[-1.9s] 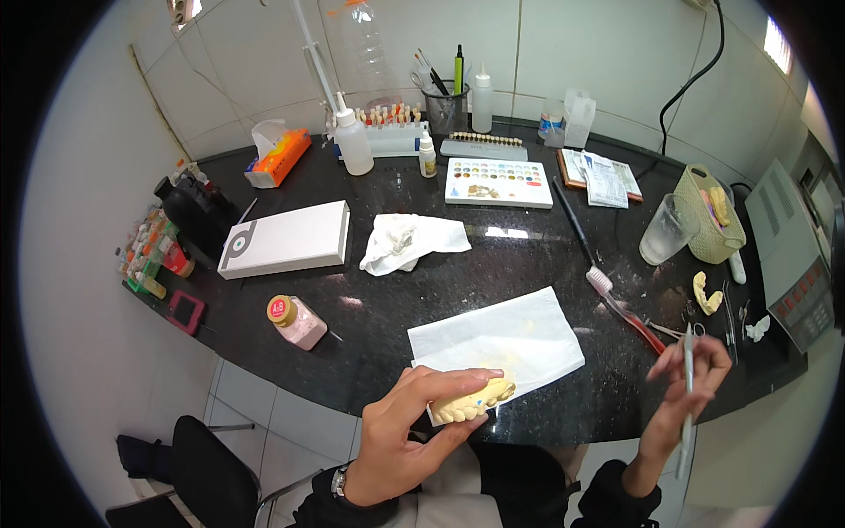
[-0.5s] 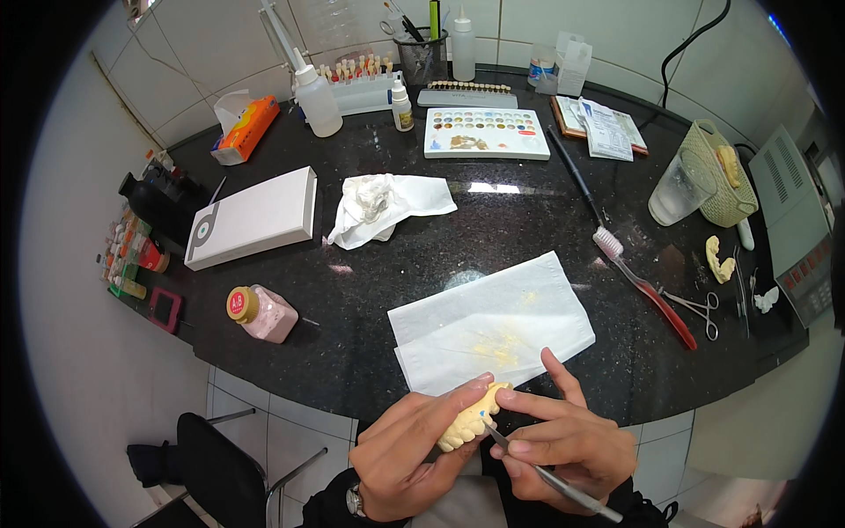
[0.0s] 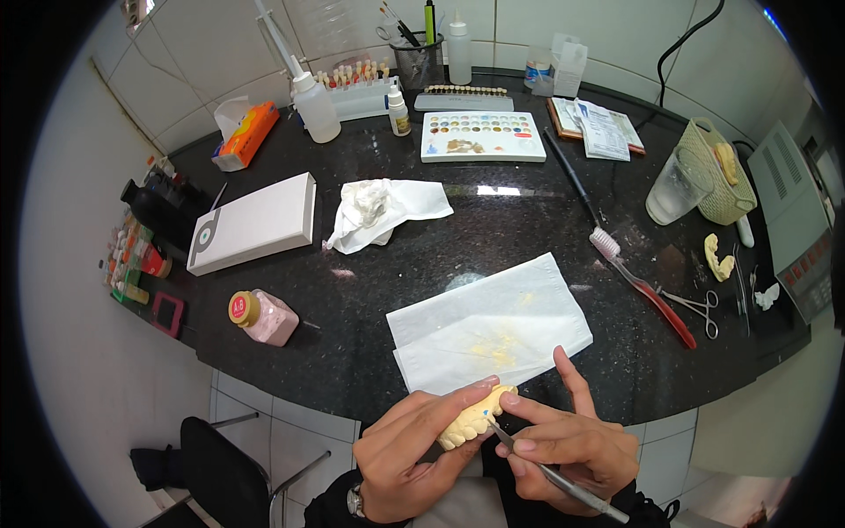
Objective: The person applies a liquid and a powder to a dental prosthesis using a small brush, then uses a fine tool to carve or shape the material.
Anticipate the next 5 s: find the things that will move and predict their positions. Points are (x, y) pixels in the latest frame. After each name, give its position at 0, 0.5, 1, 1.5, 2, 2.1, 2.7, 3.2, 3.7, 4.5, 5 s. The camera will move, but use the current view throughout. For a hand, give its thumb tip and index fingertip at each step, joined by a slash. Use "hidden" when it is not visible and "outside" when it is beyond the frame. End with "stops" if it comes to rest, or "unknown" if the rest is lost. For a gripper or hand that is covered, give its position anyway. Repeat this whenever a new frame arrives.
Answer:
metal craft knife: (557, 479) (573, 467) (573, 479) (568, 474) (542, 490) (545, 486) (553, 475) (573, 462) (567, 464) (564, 451) (566, 461)
left hand: (479, 425)/(472, 385) (489, 422)/(485, 384) (488, 429)/(491, 386) (483, 428)/(490, 383) (477, 422)/(471, 385) (480, 421)/(472, 386) (486, 421)/(469, 382) (488, 431)/(485, 390) (488, 441)/(489, 397) (493, 429)/(490, 392) (493, 436)/(494, 393)
right hand: (503, 453)/(521, 446) (517, 451)/(536, 441) (518, 463)/(534, 449) (512, 463)/(527, 448) (498, 462)/(510, 453) (498, 460)/(515, 445) (505, 449)/(523, 439) (517, 458)/(532, 438) (506, 454)/(521, 442) (507, 450)/(522, 434) (510, 457)/(524, 443)

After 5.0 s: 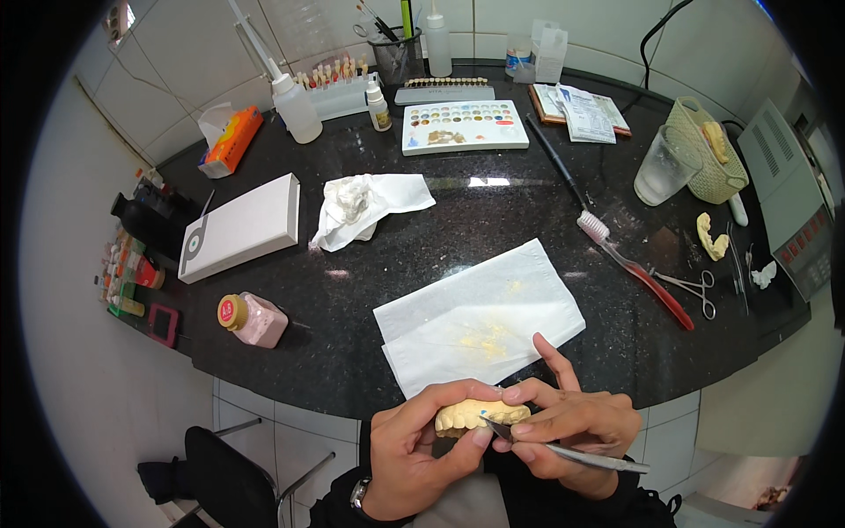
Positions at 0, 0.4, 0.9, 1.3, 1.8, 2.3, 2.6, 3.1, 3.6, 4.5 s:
metal craft knife: (564, 453) (566, 452) (563, 456) (557, 454) (561, 446) (590, 446) (582, 447) (581, 441) (583, 438) (585, 434)
left hand: (487, 429)/(486, 385) (488, 426)/(484, 383) (488, 424)/(484, 380) (487, 421)/(485, 379) (494, 420)/(485, 380) (495, 433)/(499, 394) (487, 435)/(496, 396) (491, 435)/(497, 398) (490, 434)/(497, 400) (495, 424)/(502, 388)
right hand: (505, 451)/(519, 435) (506, 450)/(517, 429) (506, 448)/(522, 433) (501, 448)/(518, 430) (510, 441)/(524, 424) (530, 449)/(544, 434) (519, 451)/(531, 437) (524, 449)/(532, 432) (528, 446)/(534, 432) (522, 442)/(534, 428)

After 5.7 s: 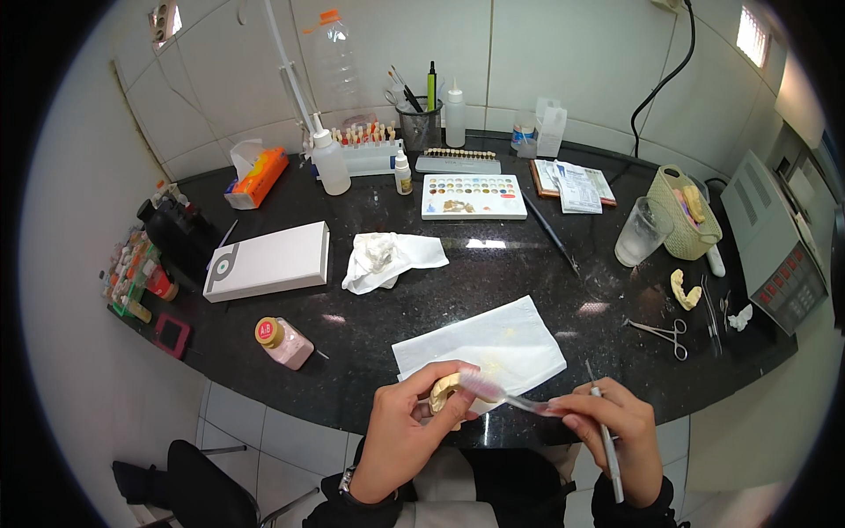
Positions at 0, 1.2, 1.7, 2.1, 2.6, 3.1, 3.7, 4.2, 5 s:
yellow plaster dental cast: (448, 389) (442, 381) (486, 426) (492, 446) (498, 456) (509, 466) (487, 459) (450, 415) (441, 413)
metal craft knife: (606, 433) (633, 371) (580, 446) (576, 445) (572, 449) (568, 450) (553, 461) (592, 432) (518, 453)
red-handled toothbrush: (531, 405) (605, 322) (616, 321) stops
left hand: (470, 395)/(472, 371) (436, 379)/(448, 363) (465, 411)/(495, 400) (472, 429)/(499, 423) (474, 450)/(490, 424) (503, 497)/(503, 437) (501, 446)/(482, 425) (461, 408)/(484, 408) (460, 410)/(463, 394)
right hand: (565, 421)/(558, 403) (624, 342)/(625, 324) (522, 438)/(535, 397) (515, 445)/(523, 416) (520, 453)/(523, 427) (525, 457)/(529, 432) (480, 477)/(509, 446) (574, 412)/(566, 401) (479, 438)/(495, 420)

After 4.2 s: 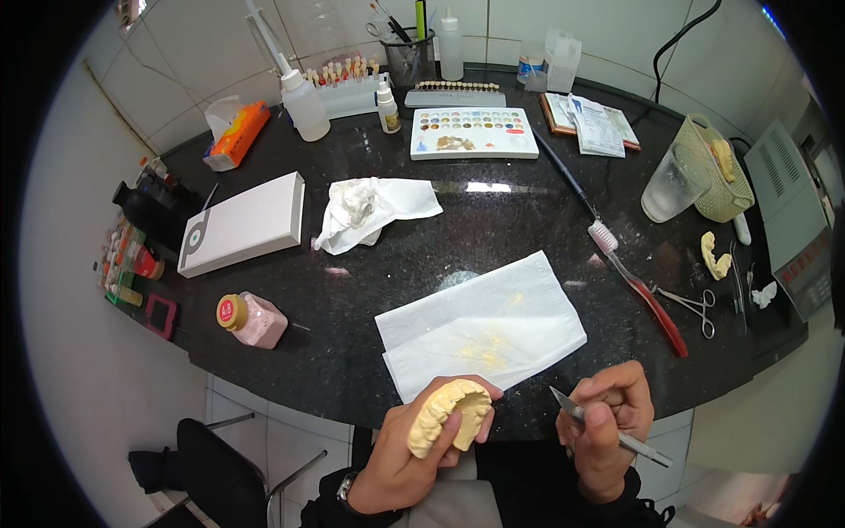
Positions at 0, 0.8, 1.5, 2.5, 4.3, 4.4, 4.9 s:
yellow plaster dental cast: (444, 407) (432, 404) (439, 413) (437, 412) (430, 401) (434, 398) (424, 379)
metal craft knife: (611, 433) (522, 458) (513, 458) (529, 457) (539, 455) (539, 452) (564, 434)
left hand: (455, 401)/(485, 394) (454, 402)/(460, 378) (462, 408)/(447, 377) (458, 403)/(449, 376) (450, 399)/(457, 381) (453, 393)/(455, 370) (445, 384)/(460, 368)
right hand: (593, 410)/(583, 390) (478, 434)/(497, 416) (464, 436)/(488, 417) (474, 429)/(497, 415) (476, 425)/(498, 412) (476, 422)/(496, 409) (503, 401)/(521, 393)

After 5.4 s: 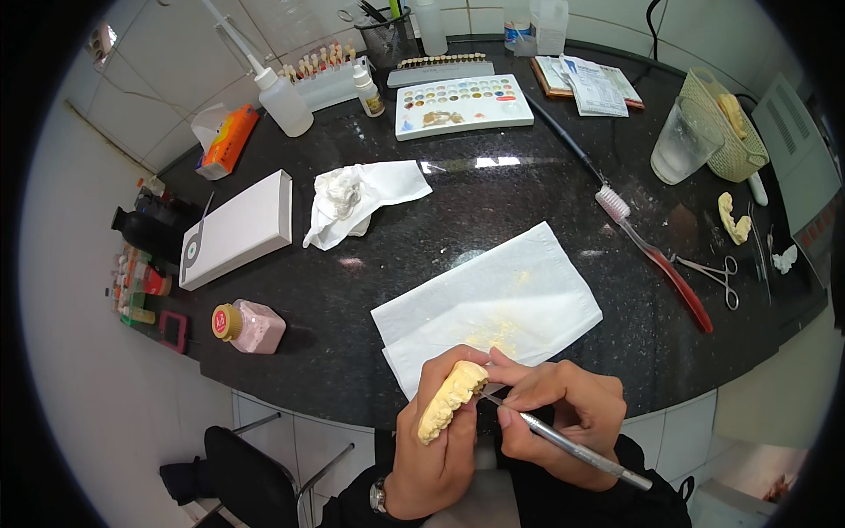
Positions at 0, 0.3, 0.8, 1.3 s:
metal craft knife: (565, 444) (550, 454) stops

